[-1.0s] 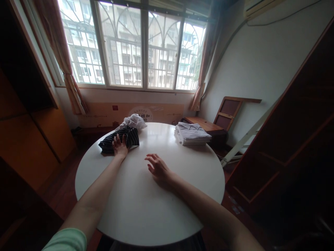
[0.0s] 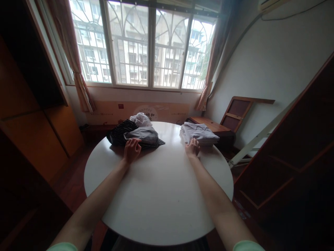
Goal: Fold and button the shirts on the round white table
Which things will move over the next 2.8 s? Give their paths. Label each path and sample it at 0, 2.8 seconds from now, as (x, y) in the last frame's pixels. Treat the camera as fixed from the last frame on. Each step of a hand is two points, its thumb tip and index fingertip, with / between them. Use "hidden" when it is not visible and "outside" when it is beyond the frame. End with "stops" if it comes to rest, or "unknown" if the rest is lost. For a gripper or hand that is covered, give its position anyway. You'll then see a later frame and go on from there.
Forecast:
black striped shirt: (125, 134) (150, 157)
left hand: (139, 147)/(140, 143) (143, 137)/(141, 135)

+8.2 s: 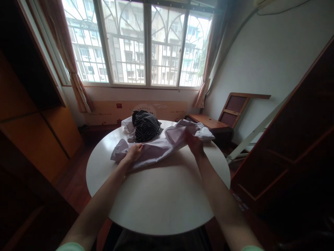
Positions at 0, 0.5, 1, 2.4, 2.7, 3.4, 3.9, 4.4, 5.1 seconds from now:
pale lavender button-up shirt: (154, 149) (151, 154) (154, 157) (154, 151) (148, 150) (143, 151) stops
right hand: (192, 135)/(190, 134) (199, 137)/(198, 140) (197, 131)/(195, 134) (182, 141)/(180, 141) (175, 150)/(171, 150) (182, 147)/(179, 147) (175, 150)/(180, 151) (181, 150)/(180, 149) (177, 155)/(178, 156)

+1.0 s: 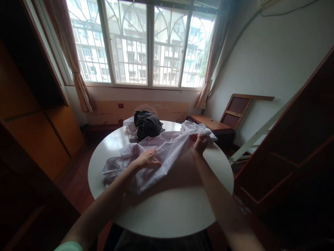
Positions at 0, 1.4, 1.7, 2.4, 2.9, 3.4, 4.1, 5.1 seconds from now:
pale lavender button-up shirt: (156, 158) (155, 151) (149, 150) (144, 151) stops
left hand: (161, 165)/(159, 157) (149, 155)/(152, 157) (141, 144)/(144, 145) (167, 154)/(168, 154) (165, 153)/(167, 154) stops
right hand: (199, 132)/(197, 135) (183, 142)/(182, 142) (176, 151)/(173, 150) (184, 148)/(180, 148) (177, 151)/(182, 152) (183, 151)/(182, 150) (179, 156)/(180, 157) (176, 157)/(178, 157)

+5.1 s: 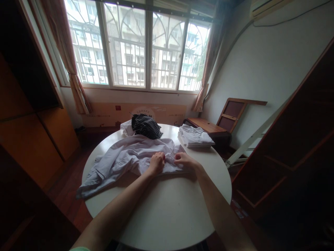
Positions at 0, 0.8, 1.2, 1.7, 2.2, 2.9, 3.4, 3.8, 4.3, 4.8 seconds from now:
right hand: (175, 162)/(176, 162) (175, 165)/(178, 165) (176, 161)/(176, 162) (175, 161)/(176, 162) (176, 163)/(178, 164) (177, 160)/(179, 161) (177, 157)/(177, 158) (177, 159)/(177, 160) (178, 158)/(177, 157) (169, 158)/(168, 159)

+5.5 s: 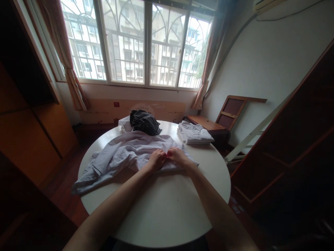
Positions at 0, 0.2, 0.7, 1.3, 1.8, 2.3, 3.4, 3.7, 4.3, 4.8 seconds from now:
right hand: (168, 157)/(168, 159) (168, 156)/(168, 158) (167, 155)/(165, 156) (166, 156)/(166, 158) (166, 158)/(167, 159) (167, 155)/(166, 156) (177, 152)/(178, 152) (174, 150)/(172, 148) (165, 156)/(164, 157) (165, 158)/(166, 159)

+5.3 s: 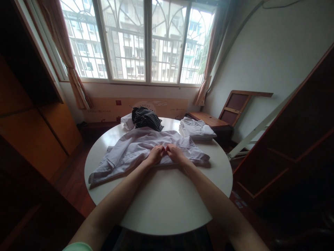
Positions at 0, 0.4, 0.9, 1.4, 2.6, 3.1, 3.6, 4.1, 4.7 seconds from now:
pale lavender button-up shirt: (146, 148) (147, 148) (146, 148) (147, 147) (162, 152) stops
left hand: (164, 150)/(165, 152) (164, 151)/(164, 152) (165, 152)/(165, 153) (160, 149)/(156, 153) (163, 153)/(162, 154) (160, 152)/(160, 153) stops

